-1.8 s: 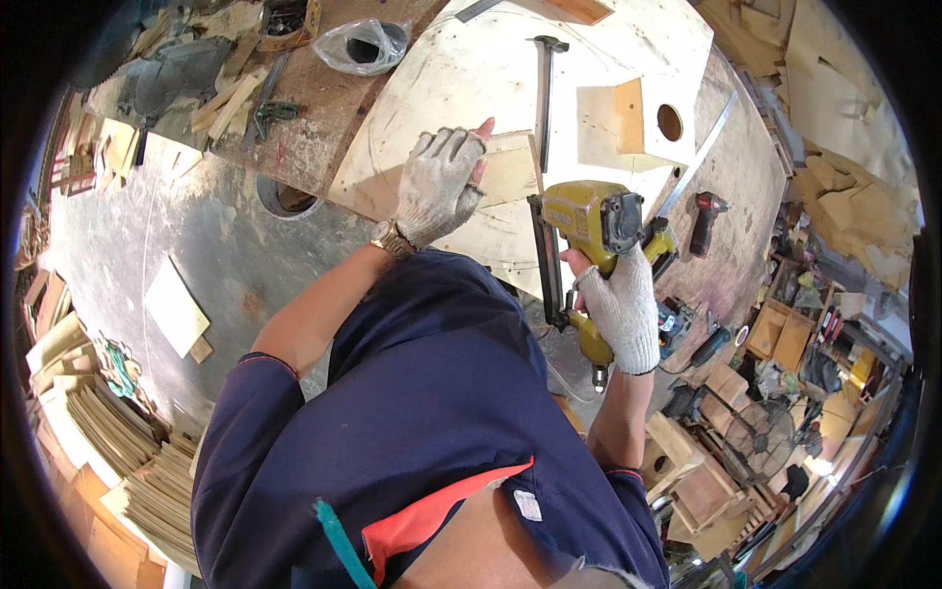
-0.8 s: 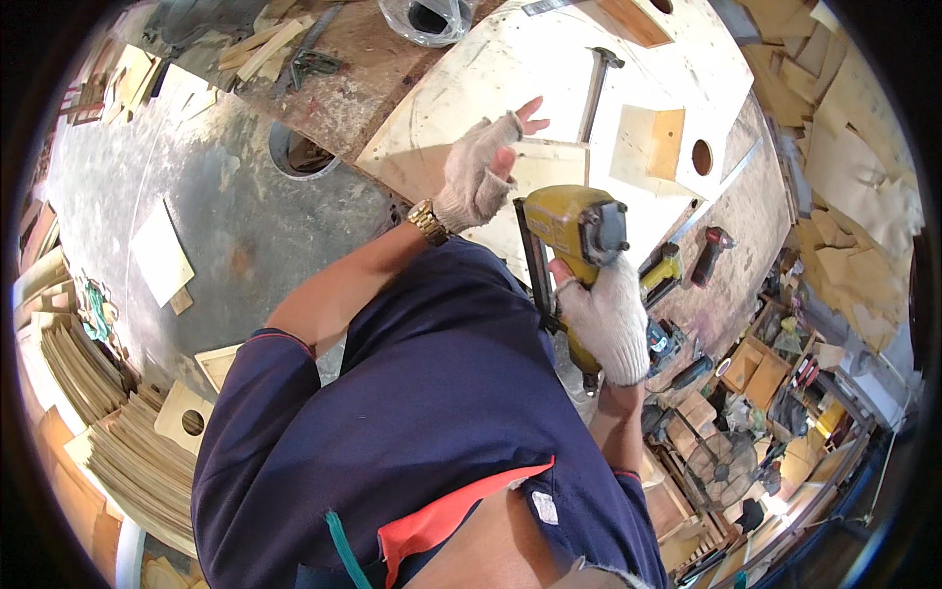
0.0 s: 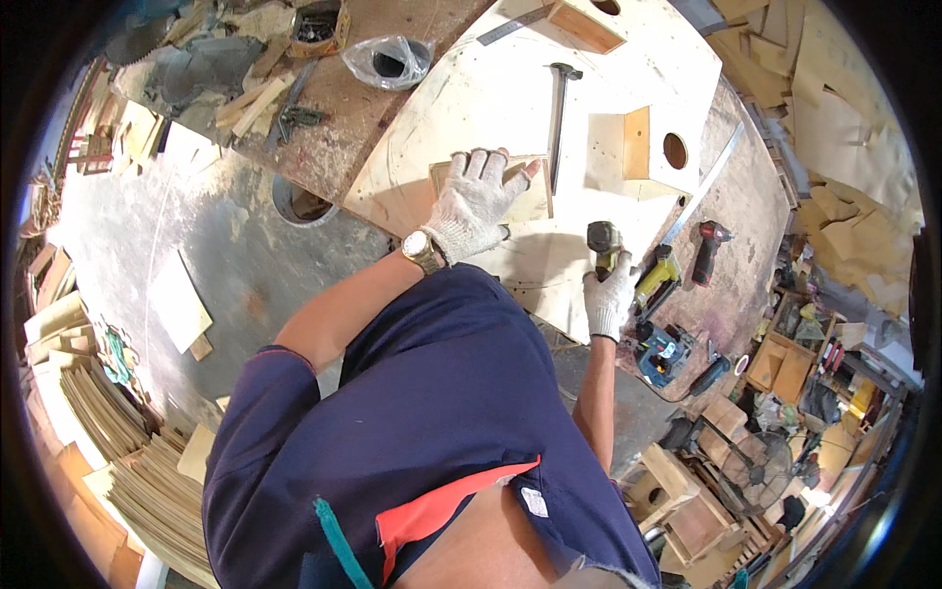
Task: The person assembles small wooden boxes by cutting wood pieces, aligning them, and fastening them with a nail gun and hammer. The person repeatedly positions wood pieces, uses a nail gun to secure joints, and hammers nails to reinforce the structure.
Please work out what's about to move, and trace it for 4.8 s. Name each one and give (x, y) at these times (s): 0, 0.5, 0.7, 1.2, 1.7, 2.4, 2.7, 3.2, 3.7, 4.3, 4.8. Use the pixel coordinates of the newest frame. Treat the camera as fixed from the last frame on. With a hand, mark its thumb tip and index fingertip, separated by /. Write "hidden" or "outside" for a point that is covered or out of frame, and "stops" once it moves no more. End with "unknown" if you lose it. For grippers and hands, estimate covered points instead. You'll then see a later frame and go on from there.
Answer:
yellow pneumatic nail gun: (603, 250) (587, 272) stops
small wooden box with round hole: (493, 191) (491, 174) (473, 202) (483, 199) (491, 189) (492, 191) (493, 190) (487, 189) (493, 188) stops
short flat wooden strip: hidden hidden hidden hidden (270, 103) (503, 172) (509, 163) (504, 154) (511, 143) (511, 147) (522, 150)
left hand: (503, 228)/(525, 160) (439, 197)/(434, 183) (440, 220)/(431, 185) (285, 109)/(262, 110) (273, 117)/(263, 110) (495, 167)/(491, 169) (504, 162)/(493, 168) (506, 161)/(499, 161) (487, 105)/(496, 106) (499, 177)/(529, 151) (530, 167)/(542, 155)
right hand: (592, 274)/(626, 249) (524, 230)/(554, 179) (475, 239)/(515, 172) (502, 231)/(512, 166) (522, 205)/(538, 172) (531, 225)/(546, 204) (529, 195)/(552, 166) (530, 189)/(537, 166) (531, 178)/(541, 166) (532, 192)/(539, 168) (536, 191)/(540, 172)

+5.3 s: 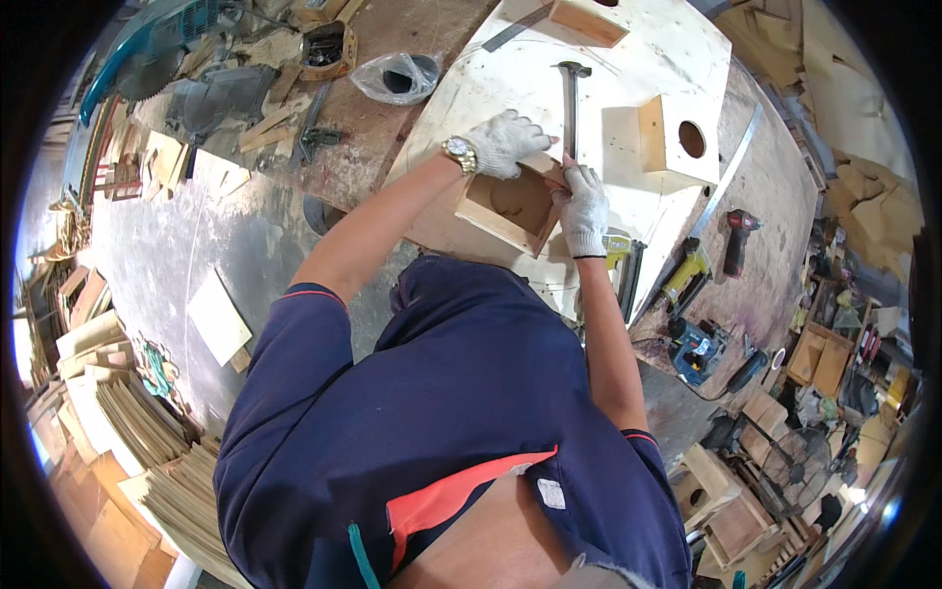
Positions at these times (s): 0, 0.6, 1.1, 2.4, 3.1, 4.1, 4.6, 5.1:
claw hammer: (571, 115) (571, 115) (588, 117) (565, 221) (577, 234) (540, 205) (556, 198) (568, 180)
short flat wooden strip: (536, 161) (526, 167) (519, 169) (517, 167) (522, 170) hidden hidden hidden
left hand: (515, 161)/(546, 143) (510, 173)/(530, 157) (495, 174)/(520, 158) (508, 166)/(519, 158) (510, 175)/(521, 163) (567, 193)/(572, 168) (571, 194)/(568, 182) (517, 184)/(527, 144)
right hand: (555, 185)/(561, 160) (557, 166)/(559, 153) (575, 166)/(573, 164) (563, 252)/(571, 251) (600, 256)/(607, 245) (575, 220)/(582, 216) (547, 200)/(555, 190) (588, 217)/(580, 239)

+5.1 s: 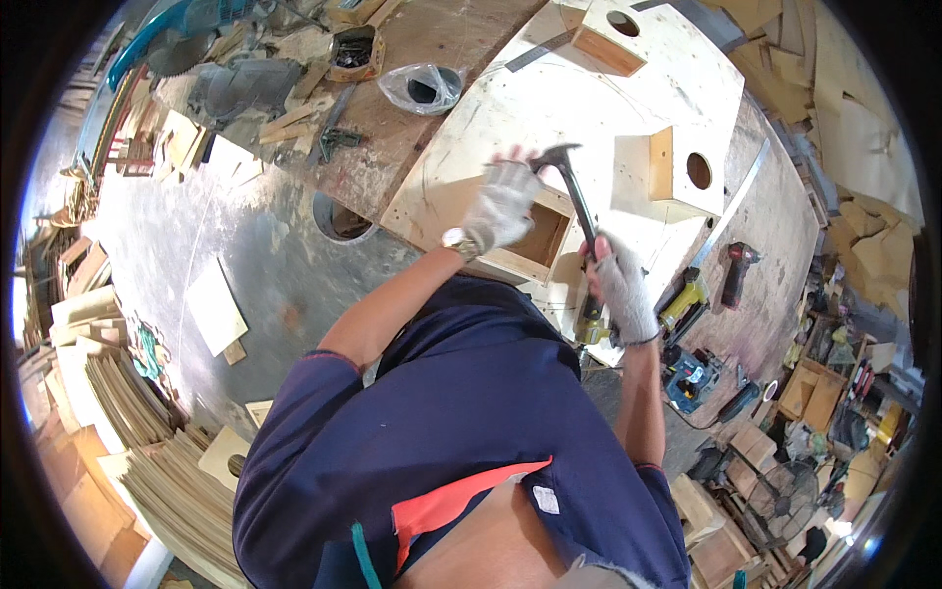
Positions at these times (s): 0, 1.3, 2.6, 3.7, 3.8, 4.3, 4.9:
yellow pneumatic nail gun: (596, 317) (613, 283) (603, 285) (539, 202) (540, 204) (536, 207) (641, 248)
small wooden box with round hole: (525, 233) (521, 218) (528, 221) (528, 234) (530, 235) (525, 231) (487, 191)
left hand: (528, 203)/(540, 165) (495, 189)/(496, 175) (504, 203)/(491, 186) (510, 207)/(506, 185) (511, 208)/(507, 185) (508, 202)/(506, 181) (530, 205)/(537, 199)
right hand: (594, 239)/(584, 260) (586, 289)/(633, 277) (602, 278)/(640, 271) (557, 226)/(564, 183) (558, 224)/(564, 183) (555, 229)/(564, 189) (639, 268)/(661, 233)

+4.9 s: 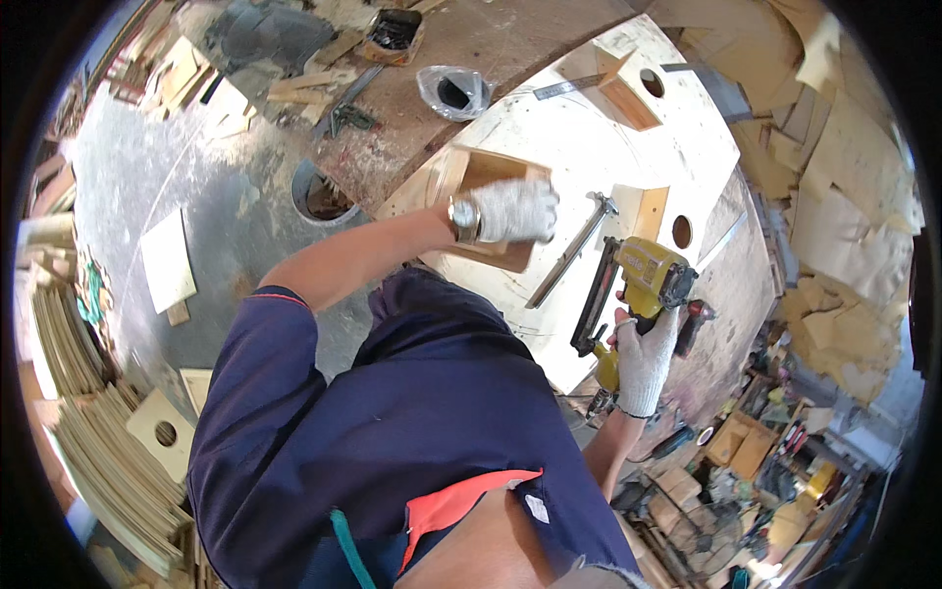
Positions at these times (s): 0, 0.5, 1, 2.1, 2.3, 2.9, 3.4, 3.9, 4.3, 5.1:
yellow pneumatic nail gun: (633, 297) (608, 349) (603, 345) (563, 283) (561, 269) (567, 264) (629, 309) (596, 307) (584, 297) (617, 310)
small wooden box with round hole: (489, 209) (482, 207) (482, 205) (497, 184) (499, 183) (500, 185) (536, 216) (536, 222) (536, 218) (529, 225)
short flat wooden strip: (518, 214) (513, 232) (516, 232) hidden hidden hidden hidden hidden hidden hidden
left hand: (526, 232)/(534, 228) (534, 237)/(502, 209) (534, 241)/(516, 220) (517, 236)/(514, 219) (515, 236)/(513, 213) (521, 239)/(515, 214) (525, 206)/(519, 197) (525, 220)/(513, 222) (518, 213)/(510, 225) (453, 234)/(462, 242)
right hand: (622, 312)/(647, 286) (589, 357)/(612, 339) (583, 353)/(604, 337) (556, 305)/(579, 275) (553, 291)/(577, 263) (563, 289)/(584, 261) (611, 316)/(640, 293) (586, 313)/(608, 291) (574, 310)/(599, 285) (596, 327)/(619, 311)

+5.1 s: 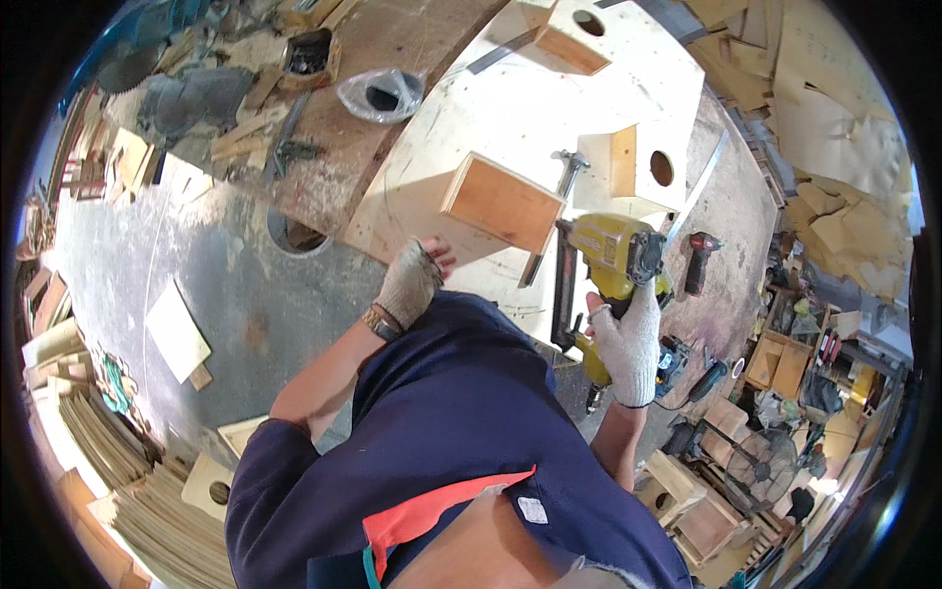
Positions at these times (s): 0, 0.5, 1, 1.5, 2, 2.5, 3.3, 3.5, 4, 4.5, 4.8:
small wooden box with round hole: (502, 203) (510, 185) (598, 9) (585, 9) (585, 9) (585, 9) hidden hidden hidden hidden hidden
small wooden box with round hole: (648, 165) (648, 165) (648, 165) (648, 171) (605, 139) (496, 213) (481, 204) (481, 204) (472, 201) (482, 200) (475, 204)
short flat wooden strip: hidden hidden (620, 28) (590, 18) (590, 18) (590, 18) hidden hidden hidden hidden hidden
short flat wooden strip: hidden hidden hidden hidden hidden hidden (380, 145) (407, 165) (411, 191) (471, 223) (437, 190)
left hand: (427, 234)/(440, 238) (520, 205)/(506, 191) (586, 37)/(588, 13) (513, 159)/(514, 117) (285, 197)/(275, 200) (256, 138)/(246, 123) (376, 144)/(367, 133) (408, 169)/(401, 156) (418, 183)/(410, 166) (465, 226)/(490, 212) (432, 202)/(448, 186)
right hand: (591, 296)/(613, 273) (554, 298)/(599, 273) (594, 302)/(633, 295) (619, 195)/(658, 183) (628, 156)/(626, 144) (558, 221)/(549, 215) (552, 200)/(557, 189) (537, 205)/(540, 196) (517, 219)/(519, 214) (536, 232)/(539, 219) (481, 269)/(484, 259)

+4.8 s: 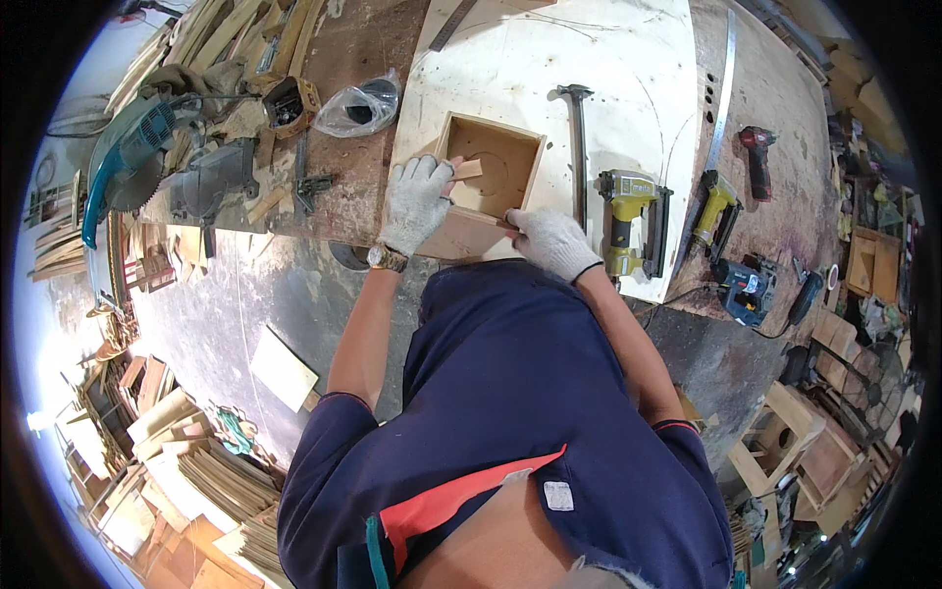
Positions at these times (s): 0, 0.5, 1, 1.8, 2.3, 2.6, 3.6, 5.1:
yellow pneumatic nail gun: (631, 216) (631, 216) (631, 216) (631, 216) (631, 216) (631, 216) (596, 231) (572, 227)
short flat wooden strip: (446, 174) (495, 193) (497, 194) (499, 196) (491, 199) (488, 200) (476, 196) (476, 195)
left hand: (447, 187)/(454, 166) (493, 205)/(503, 187) (506, 209)/(512, 183) (512, 209)/(511, 189) (509, 206)/(507, 190) (516, 219)/(502, 191) (480, 203)/(482, 191) (491, 211)/(487, 187)
right hand: (517, 234)/(520, 223) (558, 198)/(562, 191) (548, 208)/(540, 187) (538, 206)/(534, 187) (535, 207)/(533, 191) (595, 212)/(605, 190) (607, 224)/(597, 222) (574, 236)/(577, 227)

